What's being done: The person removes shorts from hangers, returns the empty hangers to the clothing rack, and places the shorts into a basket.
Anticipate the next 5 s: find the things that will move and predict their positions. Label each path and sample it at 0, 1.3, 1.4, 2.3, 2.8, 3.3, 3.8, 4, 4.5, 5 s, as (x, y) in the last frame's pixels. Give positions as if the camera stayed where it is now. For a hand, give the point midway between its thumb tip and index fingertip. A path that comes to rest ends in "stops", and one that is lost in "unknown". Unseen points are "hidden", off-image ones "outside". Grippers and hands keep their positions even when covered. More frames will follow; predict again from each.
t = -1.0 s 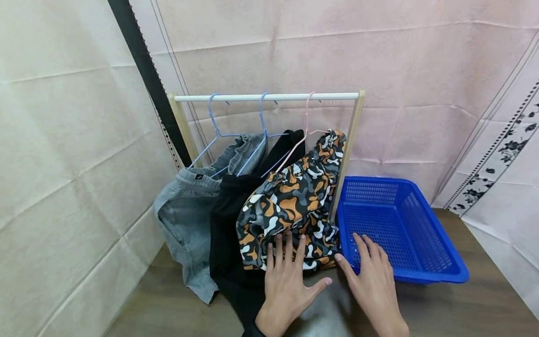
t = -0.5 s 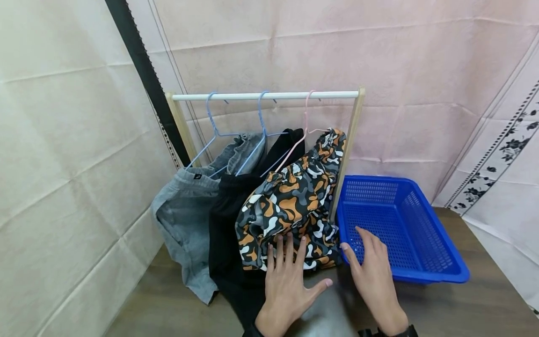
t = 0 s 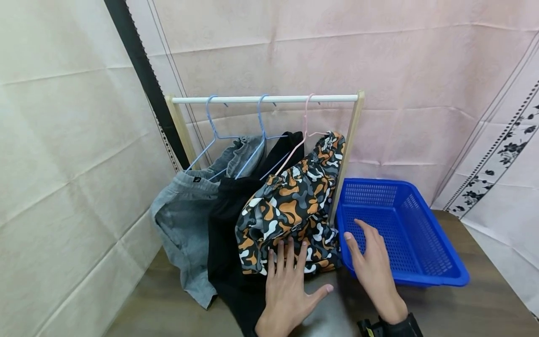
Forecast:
right hand: (349, 226) (352, 194) (351, 193) (346, 174) (345, 161) (344, 151) (341, 148) (341, 148) (341, 153) (343, 154)

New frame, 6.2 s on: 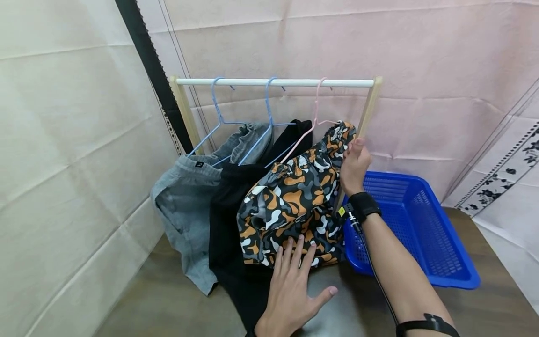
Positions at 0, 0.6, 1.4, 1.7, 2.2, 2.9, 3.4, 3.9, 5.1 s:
left hand: (323, 262) (321, 260) (310, 244) (303, 230) (291, 205) (269, 179) (265, 188) (263, 187) (255, 185)

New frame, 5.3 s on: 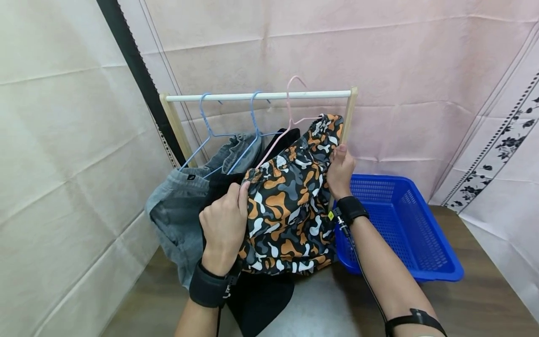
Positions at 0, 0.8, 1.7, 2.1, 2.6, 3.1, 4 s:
orange camouflage shorts: (290, 200) (279, 207) (267, 222) (261, 242) (254, 254) (253, 270) (266, 292)
pink hanger: (286, 137) (272, 144) (246, 165) (242, 182) (244, 196) (247, 218) (262, 231)
left hand: (240, 195) (221, 211) (185, 237) (169, 250) (161, 256) (150, 262) (167, 255)

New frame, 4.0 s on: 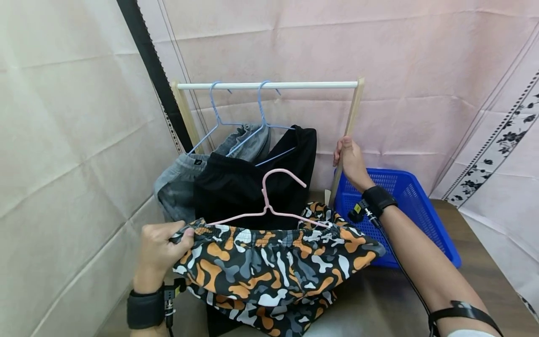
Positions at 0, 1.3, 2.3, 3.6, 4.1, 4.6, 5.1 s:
orange camouflage shorts: (275, 271) (288, 265) (293, 266) (295, 268) (295, 267) (296, 265) (306, 266)
pink hanger: (268, 218) (294, 207) (303, 218) (314, 225) (317, 227) (335, 219) (342, 212)
left hand: (179, 237) (212, 224) (223, 228) (232, 233) (233, 229) (216, 225) (245, 232)
right hand: (340, 144) (357, 224) (367, 241) (331, 232) (337, 234) (352, 225) (359, 220)

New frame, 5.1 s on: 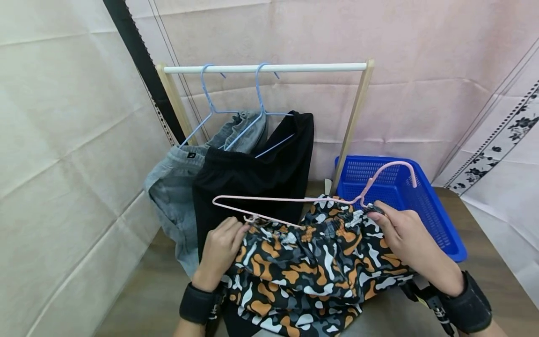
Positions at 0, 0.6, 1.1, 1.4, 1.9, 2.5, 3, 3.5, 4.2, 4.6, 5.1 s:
orange camouflage shorts: (312, 267) (314, 272) (313, 274) (313, 275) (313, 277) (316, 277) (327, 279) (322, 277) (311, 280) stops
pink hanger: (350, 209) (342, 212) (338, 214) (337, 216) (332, 222) (328, 222) (307, 220) (287, 214) (276, 213) stops
left hand: (244, 231) (254, 232) (289, 209) (300, 211) (307, 219) (300, 218) (280, 211) (261, 206) (246, 209) stops
right hand: (369, 218) (359, 218) (356, 223) (354, 224) (347, 219) (366, 224) (391, 234) (413, 235) (376, 263) (366, 277) (369, 268)

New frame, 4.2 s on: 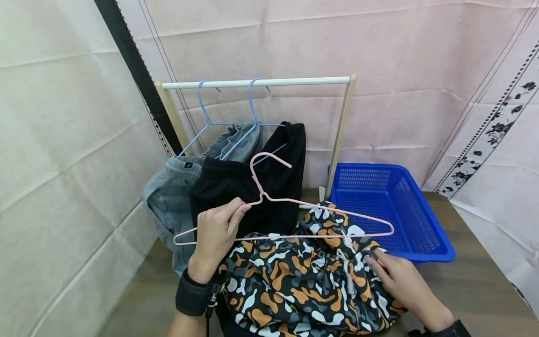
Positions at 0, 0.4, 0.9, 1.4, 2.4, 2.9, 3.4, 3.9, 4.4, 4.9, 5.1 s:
pink hanger: (269, 216) (271, 215) (268, 217) (268, 217) (258, 219) (254, 218) (246, 217) (240, 206) (253, 185) (271, 162) (275, 154)
left hand: (241, 213) (245, 213) (243, 215) (243, 217) (233, 221) (231, 221) (224, 219) (220, 208) (237, 182) (253, 163) (260, 153)
right hand: (369, 265) (360, 279) (362, 269) (377, 225) (347, 137) (337, 125) (339, 130) stops

